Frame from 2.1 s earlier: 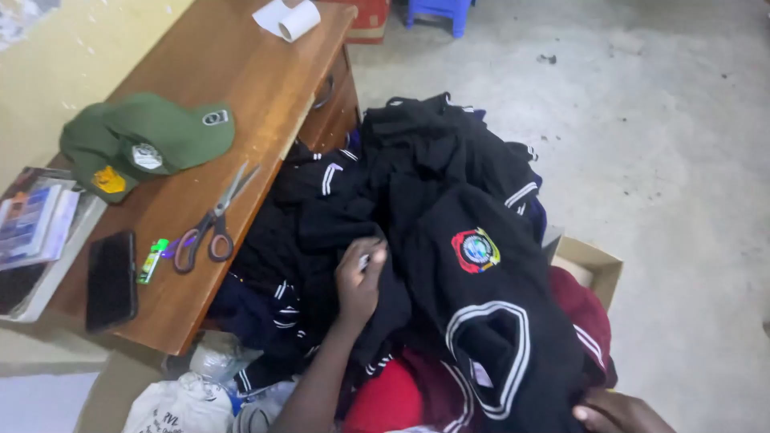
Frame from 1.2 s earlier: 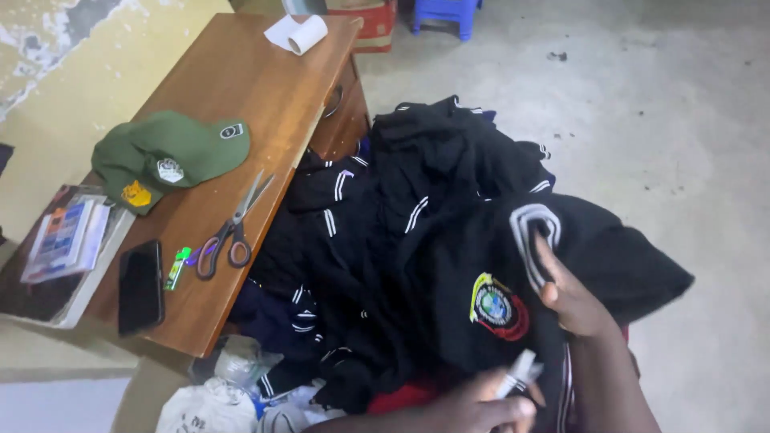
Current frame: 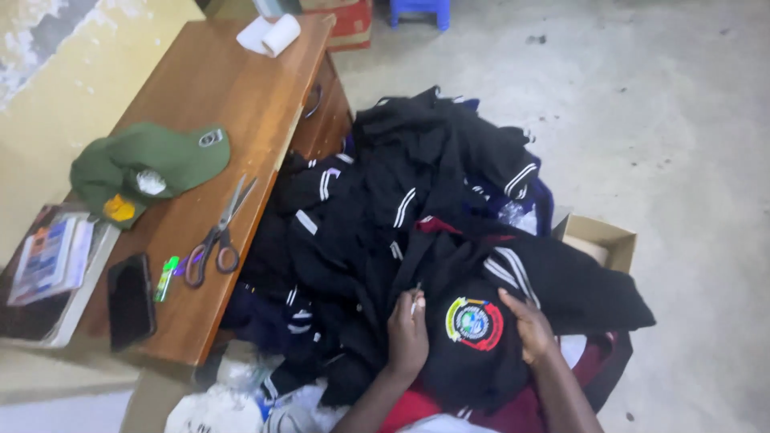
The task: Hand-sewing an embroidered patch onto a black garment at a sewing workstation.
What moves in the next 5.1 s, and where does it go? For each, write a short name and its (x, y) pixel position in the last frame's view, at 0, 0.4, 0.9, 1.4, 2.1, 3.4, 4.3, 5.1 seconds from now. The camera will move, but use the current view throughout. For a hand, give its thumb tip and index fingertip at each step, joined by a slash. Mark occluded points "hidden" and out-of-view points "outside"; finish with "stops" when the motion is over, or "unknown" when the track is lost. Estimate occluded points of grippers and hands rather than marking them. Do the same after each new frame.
white thread snips: (416, 303) (375, 289) (178, 298) (181, 305) (187, 315) stops
purple thread snips: (186, 265) (186, 265) (186, 265) (197, 250) (419, 298) (454, 300) (454, 295) (462, 303)
left hand: (418, 301)/(423, 299) (371, 301)/(374, 284) (178, 322)/(163, 301) (190, 263)/(191, 258) (408, 304)/(411, 295) (457, 314)/(471, 295) (460, 307)/(471, 292) (467, 312)/(478, 297)
right hand: (504, 291)/(525, 300) (521, 333)/(508, 307) (515, 311)/(505, 297) (496, 329)/(501, 296) (503, 321)/(498, 309) (512, 317)/(502, 306) (508, 316)/(499, 306) (508, 315)/(516, 308)

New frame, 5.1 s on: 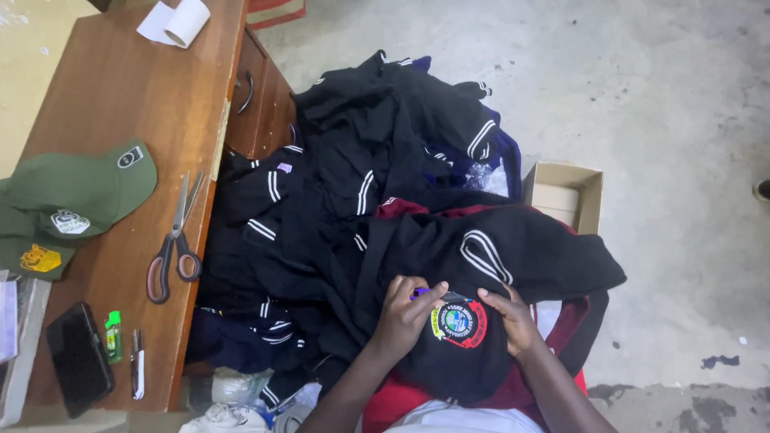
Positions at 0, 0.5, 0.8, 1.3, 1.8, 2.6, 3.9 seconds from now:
purple thread snips: (431, 293) (429, 296) (428, 298) (427, 299) (432, 300) (425, 291) (451, 330)
left hand: (439, 300)/(446, 285) (438, 303)/(445, 288) (437, 308)/(443, 291) (438, 311)/(444, 292) (442, 311)/(449, 296) (435, 297)/(439, 280) (467, 343)/(463, 315)
right hand: (483, 292)/(491, 280) (483, 293)/(489, 279) (484, 290)/(490, 280) (484, 291)/(487, 281) (482, 291)/(484, 282) (474, 337)/(459, 296) (487, 296)/(484, 291)

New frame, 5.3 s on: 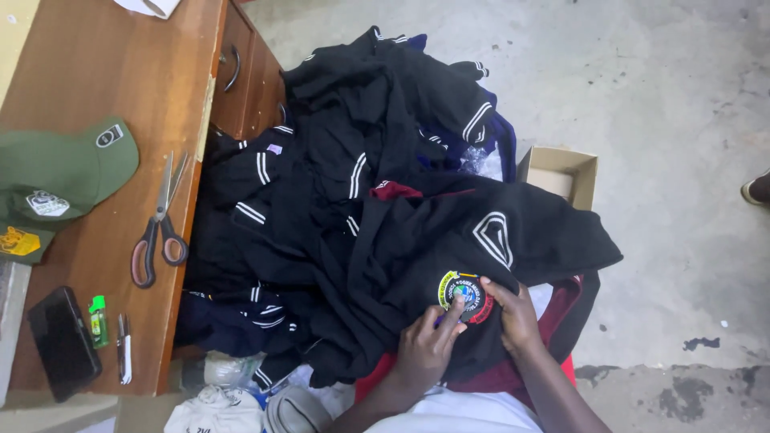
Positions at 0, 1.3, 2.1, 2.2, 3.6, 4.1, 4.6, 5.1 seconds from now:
purple thread snips: (446, 315) (442, 306) (442, 304) (442, 305) (442, 303) (443, 296) (440, 292) (423, 309)
left hand: (463, 326)/(462, 300) (453, 314)/(456, 290) (452, 314)/(457, 289) (453, 314)/(458, 288) (453, 314)/(460, 290) (450, 306)/(460, 286) (445, 297)/(451, 276) (436, 322)/(443, 300)
right hand: (481, 279)/(477, 271) (483, 281)/(479, 269) (483, 279)/(479, 267) (482, 280)/(478, 268) (483, 280)/(480, 268) (483, 283)/(479, 268) (481, 297)/(468, 275) (487, 301)/(473, 301)

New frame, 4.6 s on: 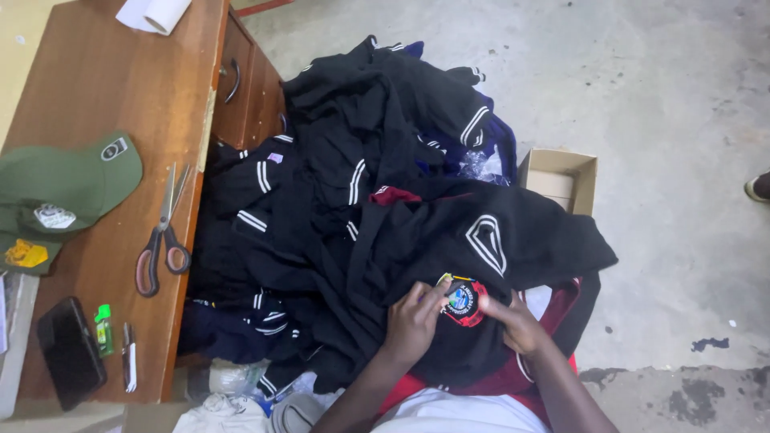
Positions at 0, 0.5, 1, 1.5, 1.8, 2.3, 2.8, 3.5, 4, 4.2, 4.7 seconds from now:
black sweater with embroidered badge: (467, 265) (470, 266) (469, 266) (468, 265) (471, 266) (466, 265) (471, 265) (466, 261) (470, 274) (478, 298) (445, 297)
purple thread snips: (438, 296) (422, 314) (425, 310) (423, 306) (426, 307) (421, 304) (412, 309) (403, 315) (396, 319) (363, 305) (294, 276)
left hand: (444, 301)/(449, 280) (435, 326)/(441, 304) (433, 321)/(443, 307) (433, 316)/(441, 305) (437, 315)/(447, 306) (437, 311)/(437, 291) (430, 322)/(430, 289) (473, 343)/(498, 331) (427, 322)/(444, 299) (447, 324)/(466, 302) (305, 265)/(315, 261)
right hand: (478, 300)/(466, 279) (487, 305)/(473, 304) (488, 304)/(467, 303) (486, 307)/(466, 306) (484, 309)/(463, 304) (475, 314)/(467, 284) (494, 306)/(471, 291) (509, 277)/(476, 280) (505, 297)/(485, 285) (515, 381)/(501, 343) (446, 335)/(436, 294)

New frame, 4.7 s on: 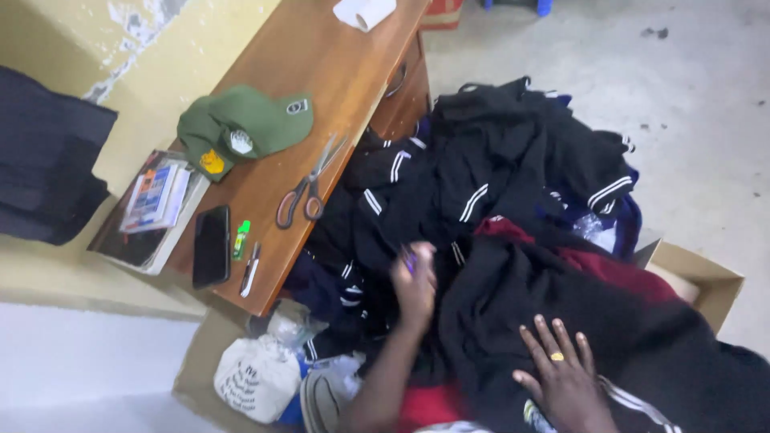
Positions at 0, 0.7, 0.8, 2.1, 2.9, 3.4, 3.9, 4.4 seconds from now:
black sweater with embroidered badge: (565, 337) (577, 336) (580, 338) (591, 431) stops
black sweater with embroidered badge: (433, 235) (433, 235) (429, 236) (579, 325) (591, 337) (542, 308) (552, 253) (539, 274)
purple thread snips: (409, 260) (404, 226) (405, 218) (484, 273) hidden hidden (501, 327) (452, 266)
left hand: (423, 254)/(430, 255) (414, 228)/(399, 215) (422, 221)/(391, 203) (509, 274)/(504, 255) (487, 316)/(492, 326) (585, 225)/(638, 215) (524, 325)/(541, 310) (480, 272)/(488, 266)
right hand: (520, 380)/(526, 335) (517, 375)/(522, 328) (520, 374)/(524, 329) (542, 402)/(538, 369) (632, 224)/(653, 236) (542, 393)/(542, 398) (668, 242)/(680, 276) (615, 240)/(623, 224)

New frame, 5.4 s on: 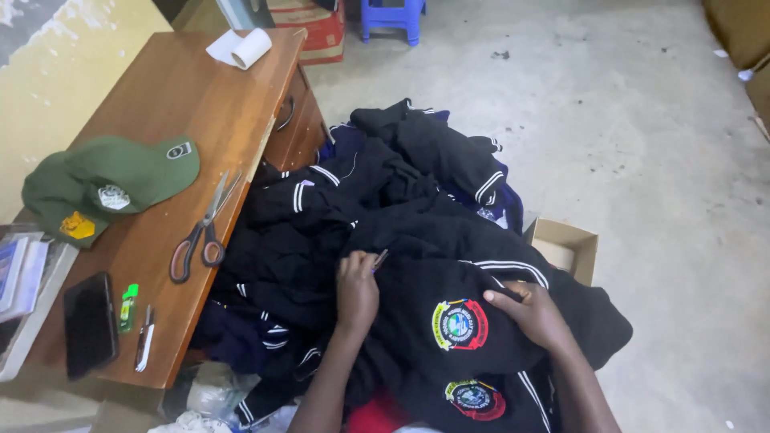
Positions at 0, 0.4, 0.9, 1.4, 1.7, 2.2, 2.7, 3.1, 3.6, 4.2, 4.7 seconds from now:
black sweater with embroidered badge: (451, 289) (437, 277) (444, 275) stops
purple thread snips: (378, 262) (438, 297) (439, 315) (445, 305) (442, 306) (445, 305) (450, 303) (439, 301) (449, 298) stops
left hand: (371, 266)/(378, 253) (449, 290)/(450, 285) (447, 320)/(453, 290) (452, 314)/(457, 293) (452, 314)/(456, 296) (452, 311)/(455, 296) (457, 307)/(460, 295) (447, 309)/(450, 293) (445, 301)/(454, 291) stops
right hand: (484, 290)/(492, 300) (471, 281)/(463, 287) (489, 296)/(473, 291) (488, 292)/(482, 293) (488, 295)/(483, 294) (487, 295)/(482, 293) (486, 296)/(486, 294) (492, 309)/(490, 298) stops

